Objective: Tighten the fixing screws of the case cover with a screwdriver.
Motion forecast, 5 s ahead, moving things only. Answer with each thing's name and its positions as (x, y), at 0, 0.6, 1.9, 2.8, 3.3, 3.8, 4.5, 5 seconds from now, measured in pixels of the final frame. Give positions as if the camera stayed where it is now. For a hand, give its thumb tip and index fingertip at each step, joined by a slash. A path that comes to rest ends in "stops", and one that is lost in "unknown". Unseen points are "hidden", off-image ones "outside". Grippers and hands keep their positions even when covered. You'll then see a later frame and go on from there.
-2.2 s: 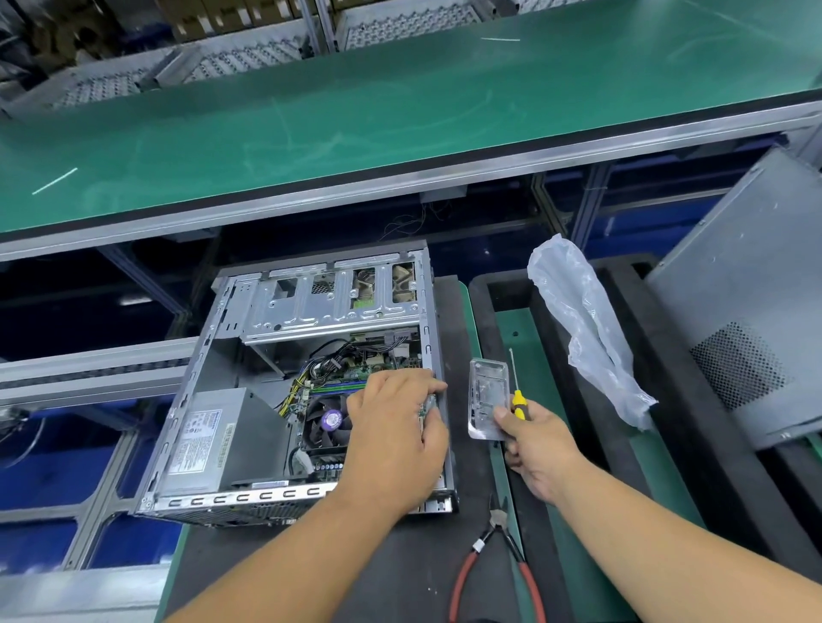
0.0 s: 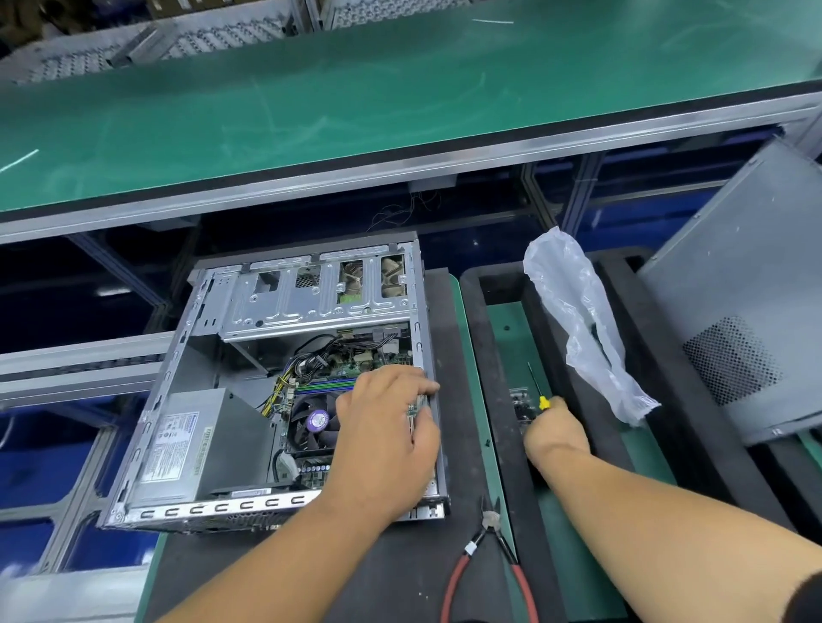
translucent air-column plastic bag: (586, 324) (586, 324) (580, 303) hidden hidden hidden (334, 423) (331, 454)
left hand: (424, 413)/(439, 392) (422, 414)/(438, 392) (640, 338)/(612, 328) unknown
right hand: (544, 422)/(551, 409) (545, 403)/(549, 405) (633, 377)/(622, 390) unknown

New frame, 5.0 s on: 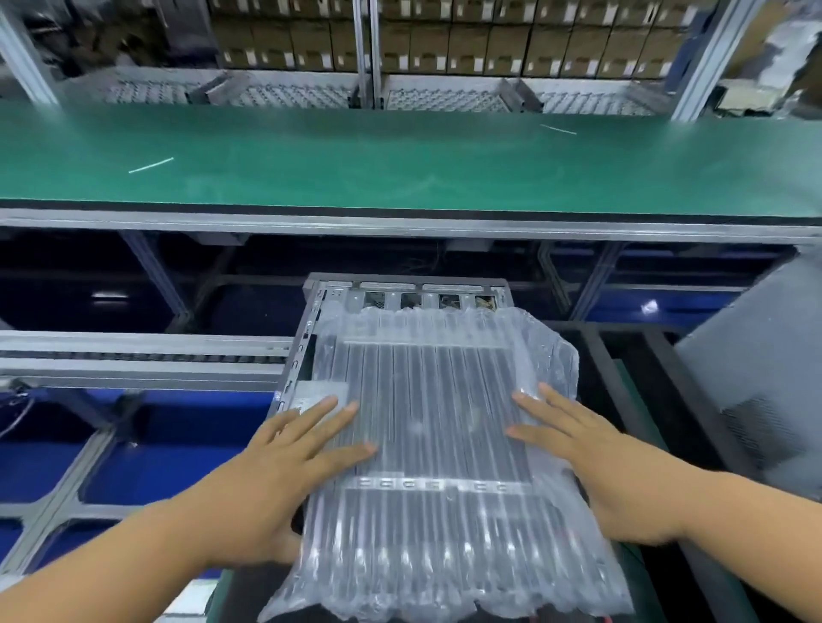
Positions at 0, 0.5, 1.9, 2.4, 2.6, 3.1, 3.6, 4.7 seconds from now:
translucent air-column plastic bag: (443, 456) (433, 414) (459, 405) (450, 412) (436, 414) (433, 415) (438, 409) (560, 385)
gray vented case cover: (764, 379) (764, 379) (764, 379) (764, 379) (764, 379) (764, 379) (764, 379) outside
left hand: (288, 541)/(366, 451) (351, 463)/(362, 454) (426, 439)/(422, 375) (427, 396)/(427, 363) (423, 421)/(431, 368) (392, 421)/(413, 370) (416, 431)/(403, 400) outside
right hand: (580, 491)/(505, 434) (505, 474)/(495, 460) (460, 417)/(431, 389) (476, 458)/(488, 412) (452, 446)/(476, 377) (466, 442)/(469, 375) (434, 456)/(418, 395) outside

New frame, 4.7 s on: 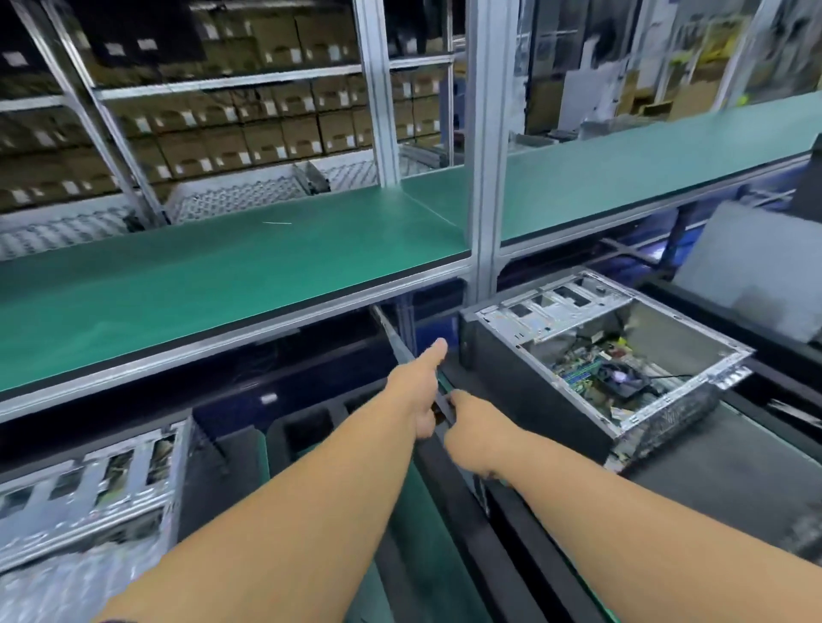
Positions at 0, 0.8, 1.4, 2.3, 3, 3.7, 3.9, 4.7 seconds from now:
gray vented case cover: (424, 382) outside outside outside outside outside stops
left hand: (451, 346)/(439, 372) outside outside outside outside outside outside/(142, 595) (169, 576)/(162, 535)
right hand: (454, 445)/(447, 409) (186, 543)/(207, 516) (145, 537)/(147, 488) (54, 612)/(103, 528) (46, 552)/(117, 461) (301, 618)/(282, 611) outside (333, 598)/(319, 574)

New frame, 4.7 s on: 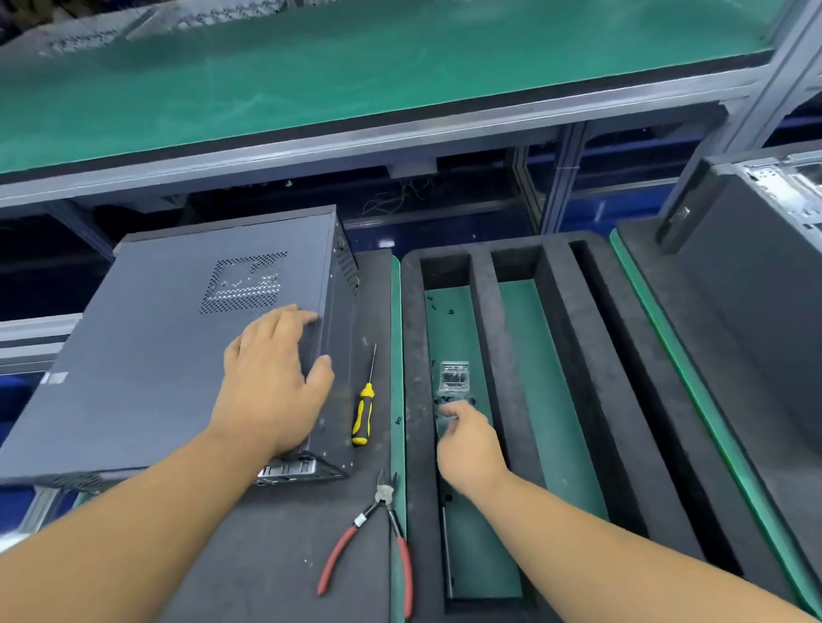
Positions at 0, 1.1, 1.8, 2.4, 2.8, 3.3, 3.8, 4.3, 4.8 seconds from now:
yellow and black screwdriver: (366, 401) (366, 401) (376, 378) (479, 385) (468, 392) (476, 390) (531, 398) (529, 392) (305, 425)
small silver screw: hidden hidden hidden hidden hidden hidden (454, 376) (433, 351) (175, 348)
left hand: (320, 359)/(315, 320) (318, 360)/(313, 321) (319, 361)/(315, 324) (319, 359)/(315, 324) (318, 359)/(315, 324) (313, 358)/(313, 325) (424, 386)/(446, 402) (426, 335)/(448, 338) (199, 328)/(216, 333)
right hand: (454, 434)/(442, 408) (439, 372)/(428, 351) (386, 411)/(377, 396) (482, 391)/(474, 386) (469, 396)/(464, 390) (482, 396)/(473, 392) (553, 411)/(539, 398) (559, 418)/(544, 399) (305, 473)/(261, 451)

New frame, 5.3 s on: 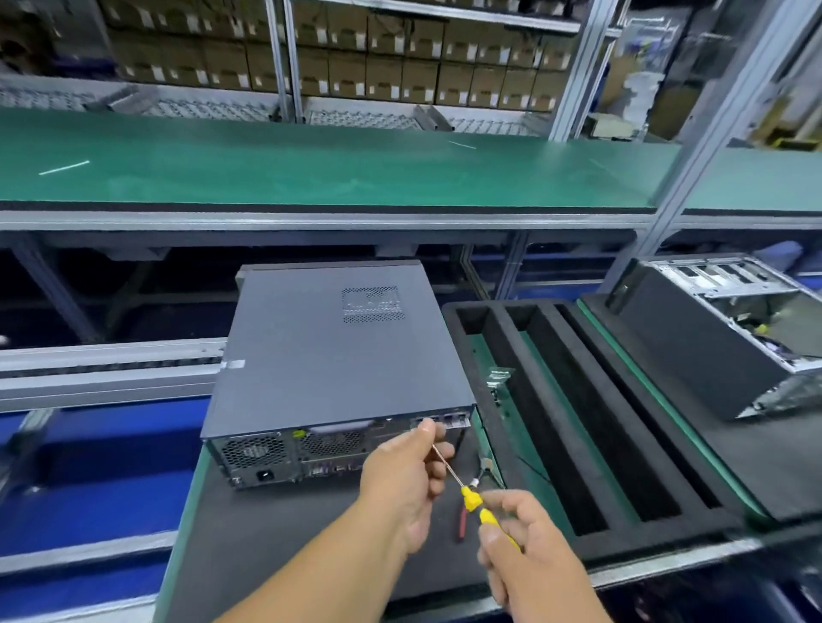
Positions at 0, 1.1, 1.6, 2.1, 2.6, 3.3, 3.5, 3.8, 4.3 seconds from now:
yellow and black screwdriver: (477, 505) (479, 477) (483, 475) (478, 473) stops
left hand: (429, 427)/(445, 436) (448, 433)/(458, 442) (456, 408)/(481, 376) (449, 412)/(473, 378) (451, 411)/(471, 382) (452, 409)/(471, 382) (451, 409)/(471, 382) (450, 408)/(470, 381) (454, 405)/(475, 370)
right hand: (486, 531)/(474, 509) (483, 494)/(470, 485) (476, 492)/(474, 495) (488, 475)/(465, 488) (479, 460)/(467, 495) (483, 465)/(466, 490) (482, 457)/(462, 492) (472, 466)/(460, 487) (482, 458)/(462, 475)

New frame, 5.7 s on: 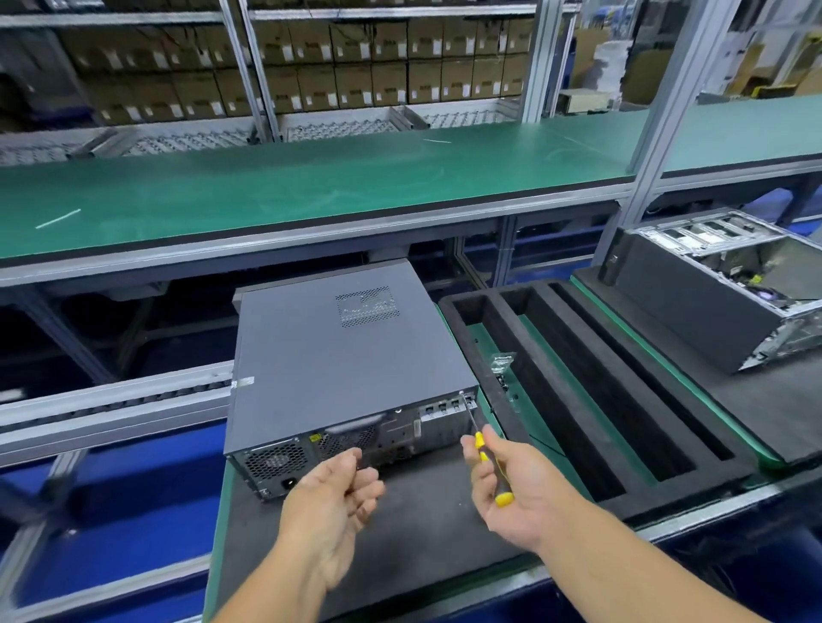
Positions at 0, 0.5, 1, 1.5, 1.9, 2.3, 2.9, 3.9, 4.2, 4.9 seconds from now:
yellow and black screwdriver: (483, 450) (487, 448) (486, 437) (486, 445) (485, 458) (353, 517) (326, 515) (315, 515) (328, 508) (302, 506)
left hand: (347, 462)/(361, 457) (358, 476)/(352, 469) (331, 456)/(346, 472) (319, 456)/(337, 479) (317, 460)/(335, 470) (314, 441)/(324, 455) (303, 443)/(321, 452) (298, 492)/(310, 495) (298, 528)/(313, 564) (309, 518)/(328, 533)
right hand: (476, 429)/(458, 443) (477, 431)/(466, 445) (469, 433)/(472, 441) (480, 430)/(459, 435) (473, 439)/(465, 441) (363, 518)/(341, 513) (317, 522)/(303, 517) (288, 497)/(286, 509) (326, 487)/(303, 504) (298, 469)/(297, 482)

